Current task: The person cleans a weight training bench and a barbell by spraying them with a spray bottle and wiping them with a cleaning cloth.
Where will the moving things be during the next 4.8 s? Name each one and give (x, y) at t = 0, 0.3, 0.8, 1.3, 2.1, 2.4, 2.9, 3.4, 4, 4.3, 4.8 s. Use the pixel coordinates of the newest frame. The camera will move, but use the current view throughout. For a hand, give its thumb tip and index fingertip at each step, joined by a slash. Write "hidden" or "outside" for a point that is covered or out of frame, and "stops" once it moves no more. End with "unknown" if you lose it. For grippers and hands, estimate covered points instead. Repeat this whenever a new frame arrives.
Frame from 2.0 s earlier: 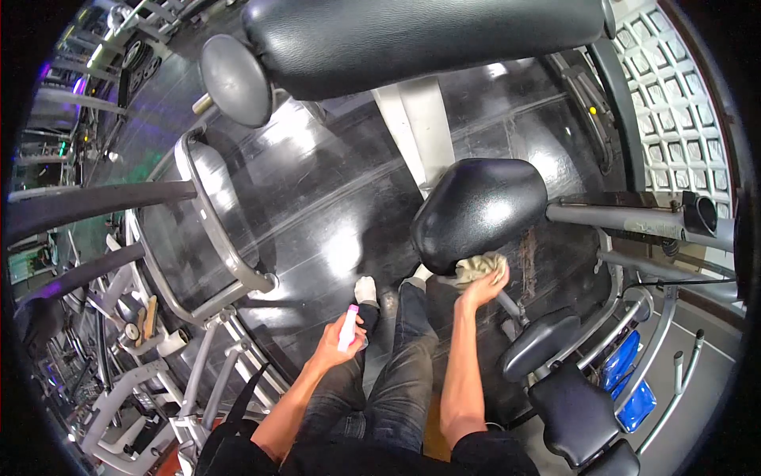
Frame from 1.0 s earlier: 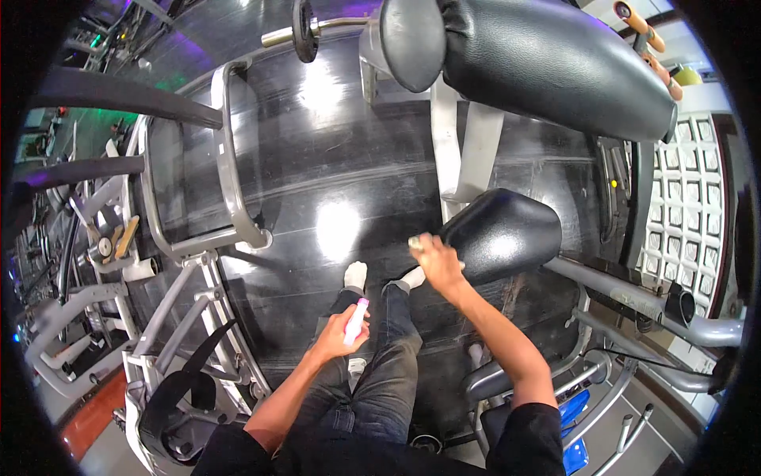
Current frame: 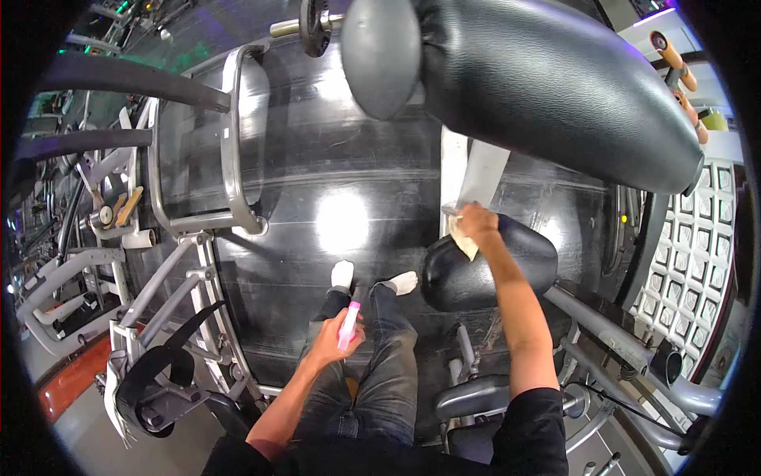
spray bottle with pink and white trigger: (348, 326) (386, 325) (413, 321) (411, 321) (407, 321) (399, 318) (393, 326) (428, 265) (457, 128) (533, 130) (545, 95)
beige cleaning cloth: (463, 237) (521, 231) (534, 240) (503, 222) (519, 308) (465, 311) (498, 341) (535, 311) (548, 264) (553, 268) (630, 154)
left hand: (364, 333)/(360, 319) (398, 333)/(397, 316) (424, 330)/(426, 316) unknown
right hand: (463, 218)/(465, 217) (519, 216)/(526, 214) (532, 225)/(534, 223) (500, 211)/(501, 210) (529, 299)/(517, 295) (483, 304)/(475, 302) (528, 329)/(507, 316) (568, 307)/(551, 280) (588, 266)/(569, 235) (590, 273)/(577, 243) (609, 162)/(650, 155)

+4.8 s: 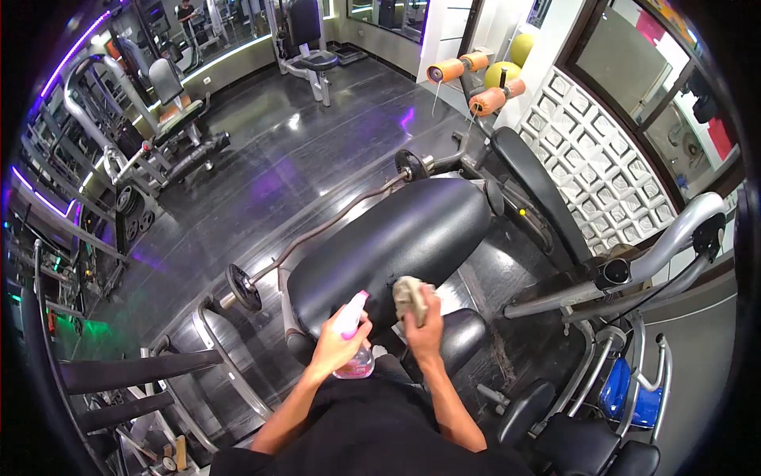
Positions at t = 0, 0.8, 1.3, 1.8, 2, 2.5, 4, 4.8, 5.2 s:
spray bottle with pink and white trigger: (352, 340) (351, 358) (346, 365) (346, 367) (343, 372) (348, 365) (358, 363) (341, 375) (309, 382)
beige cleaning cloth: (410, 299) (389, 267) (436, 210) (443, 230) (436, 229) (400, 279) (470, 209) (470, 223) (370, 323)
left hand: (369, 326)/(366, 317) (365, 350)/(364, 339) (361, 358)/(360, 351) (360, 363)/(360, 355) (359, 368)/(358, 358) (363, 362)/(363, 353) (371, 361)/(372, 350) (352, 371)/(351, 359) (318, 377)/(315, 366)
right hand: (404, 312)/(420, 288) (395, 280)/(395, 263) (436, 221)/(437, 206) (450, 225)/(445, 211) (442, 218)/(446, 201) (412, 278)/(406, 268) (474, 219)/(477, 201) (473, 229)/(479, 216) (385, 329)/(370, 319)

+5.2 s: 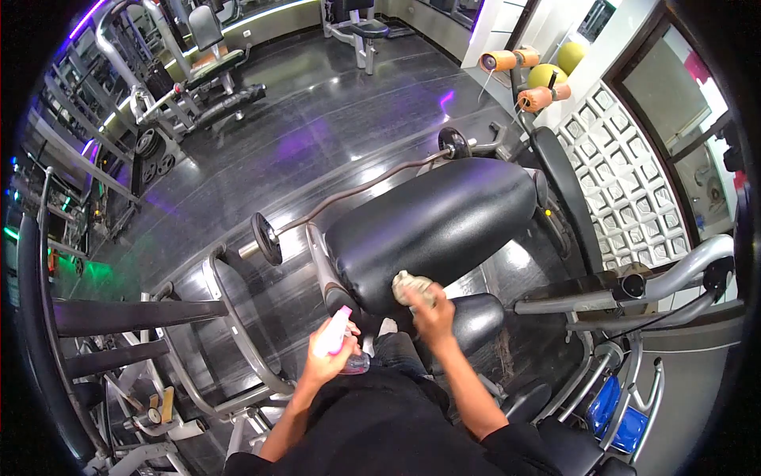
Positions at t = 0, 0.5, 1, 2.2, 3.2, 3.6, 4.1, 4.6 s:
spray bottle with pink and white trigger: (344, 343) (321, 342) (321, 341) (300, 345) (299, 337) (310, 320) (315, 306) (325, 300)
beige cleaning cloth: (411, 288) (417, 289) (428, 273) (336, 281) (376, 298) (452, 223) (426, 234) (405, 227)
left hand: (354, 338)/(353, 325) (333, 345)/(339, 334) (336, 344)/(341, 331) (309, 343)/(310, 333) (311, 337)/(313, 323) (322, 323)/(325, 310) (328, 308)/(330, 296) (339, 302)/(342, 287)
right hand: (425, 296)/(414, 283) (423, 296)/(422, 280) (428, 281)/(431, 264) (344, 302)/(325, 286) (391, 312)/(375, 292) (460, 218)/(465, 202) (435, 233)/(431, 222) (409, 248)/(404, 216)

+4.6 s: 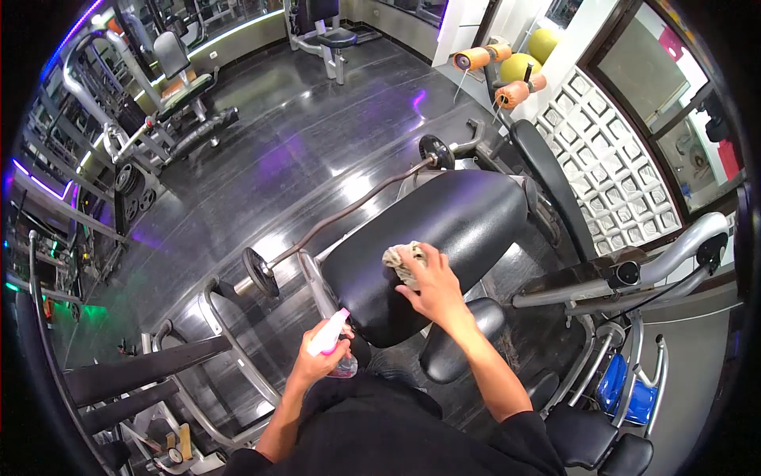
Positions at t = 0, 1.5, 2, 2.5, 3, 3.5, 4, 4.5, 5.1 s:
spray bottle with pink and white trigger: (334, 344) (342, 270) (315, 264) (299, 259) (287, 260) (278, 258) (272, 258) (273, 260) (264, 263)
beige cleaning cloth: (403, 262) (394, 297) (412, 231) (414, 223) (414, 212) (393, 218) (387, 226) (380, 217) (387, 207)
left hand: (348, 343)/(349, 329) (355, 277)/(353, 272) (328, 271)/(329, 268) (312, 264)/(312, 262) (300, 261)/(300, 260) (291, 258)/(291, 258) (285, 258)/(286, 257) (285, 259)/(285, 258) (277, 261)/(277, 259)
right hand: (409, 281)/(401, 252) (393, 318)/(392, 294) (411, 250)/(403, 235) (412, 246)/(402, 232) (418, 225)/(413, 215) (382, 222)/(402, 216) (385, 227)/(393, 231) (375, 223)/(386, 219) (382, 215)/(384, 208)

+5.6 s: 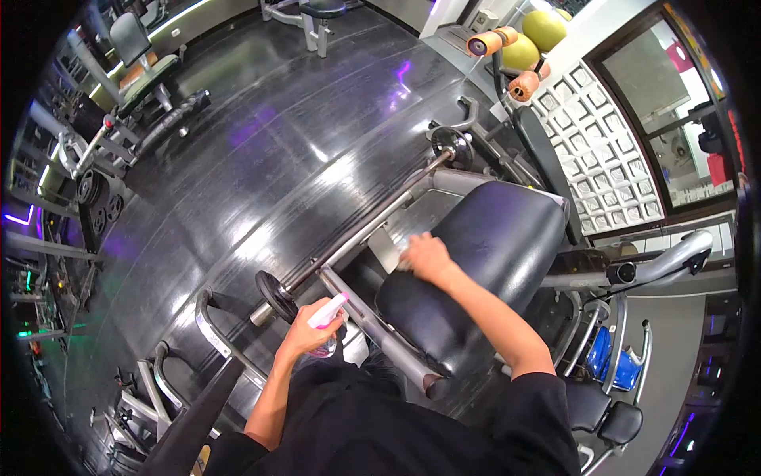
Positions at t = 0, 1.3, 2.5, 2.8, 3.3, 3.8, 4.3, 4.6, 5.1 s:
spray bottle with pink and white trigger: (325, 322) (343, 325) (454, 340) (478, 344) (481, 349) (479, 315) (482, 284) (470, 265) (445, 269)
beige cleaning cloth: (405, 259) (423, 355) (491, 318) (491, 309) (486, 306) (521, 231) (537, 192) (498, 234) (470, 230)
left hand: (342, 319)/(340, 316) (361, 324)/(360, 320) (467, 348)/(467, 339) (488, 350)/(486, 339) (490, 353)/(487, 339) (489, 321)/(485, 306) (492, 289)/(487, 276) (478, 273)/(475, 262) (453, 274)/(453, 265)
right hand: (408, 273)/(398, 270) (440, 370)/(429, 364) (479, 341)/(485, 321) (493, 325)/(493, 316) (492, 323)/(491, 313) (524, 255)/(518, 245) (535, 208)/(530, 202) (517, 240)/(508, 235) (490, 236)/(481, 232)

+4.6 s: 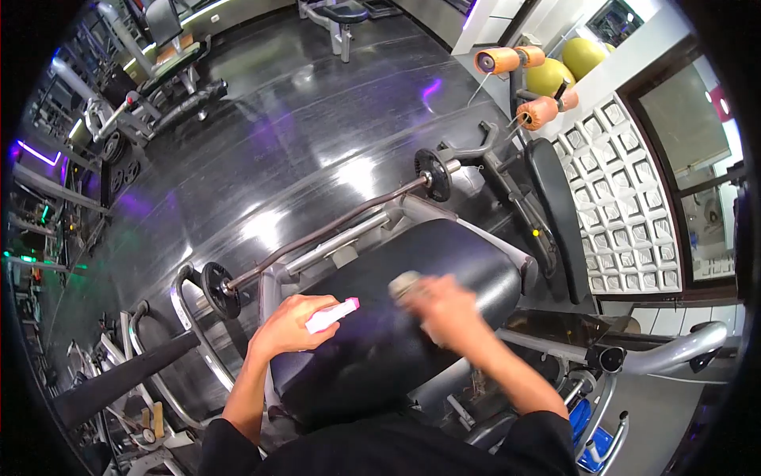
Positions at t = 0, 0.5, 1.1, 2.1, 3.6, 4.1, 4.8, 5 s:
spray bottle with pink and white trigger: (329, 317) (299, 312) (279, 339) (254, 403) (336, 472) (326, 468) (292, 466) (295, 465)
beige cleaning cloth: (405, 287) (376, 274) (354, 260) (389, 300) (469, 343) (512, 251) (398, 355) (307, 389)
left hand: (336, 329)/(339, 315) (306, 319)/(312, 310) (282, 350)/(287, 337) (272, 411)/(276, 405) outside/(355, 471) (341, 471)/(344, 465) (302, 465)/(303, 459) (305, 463)/(305, 459)
right hand: (431, 300)/(420, 292) (399, 287)/(391, 280) (387, 265)/(382, 261) (391, 327)/(381, 310) (459, 345)/(473, 334) (500, 269)/(504, 251) (376, 373)/(375, 361) (324, 407)/(305, 400)

